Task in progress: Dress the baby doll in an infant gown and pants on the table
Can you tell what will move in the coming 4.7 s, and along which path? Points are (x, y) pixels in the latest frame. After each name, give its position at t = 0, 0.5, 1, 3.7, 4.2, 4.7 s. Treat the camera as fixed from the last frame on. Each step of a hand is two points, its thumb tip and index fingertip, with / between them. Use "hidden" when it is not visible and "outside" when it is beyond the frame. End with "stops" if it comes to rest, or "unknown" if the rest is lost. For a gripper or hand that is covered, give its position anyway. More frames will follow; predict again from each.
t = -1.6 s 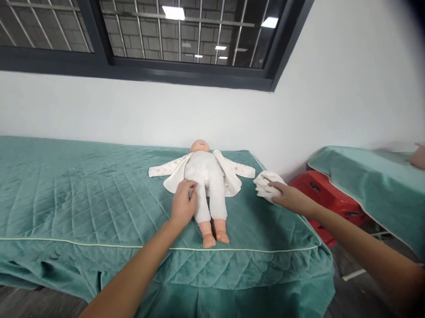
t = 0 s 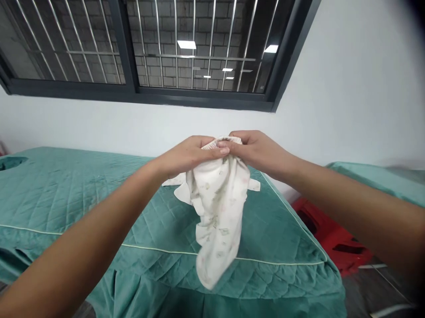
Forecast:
white patterned baby pants: (218, 201) (220, 206) (219, 212) (220, 219) (226, 219) (219, 210)
baby doll: (211, 188) (211, 188) (211, 188) (210, 182) stops
left hand: (228, 151)/(223, 155) (233, 179)/(236, 184) (235, 180)/(240, 183) (229, 199)/(226, 196) (232, 217)/(241, 202) (219, 193)/(225, 186)
right hand: (221, 146)/(225, 154) (244, 142)/(235, 159) (243, 158)/(228, 162) (232, 203)/(229, 200) unknown

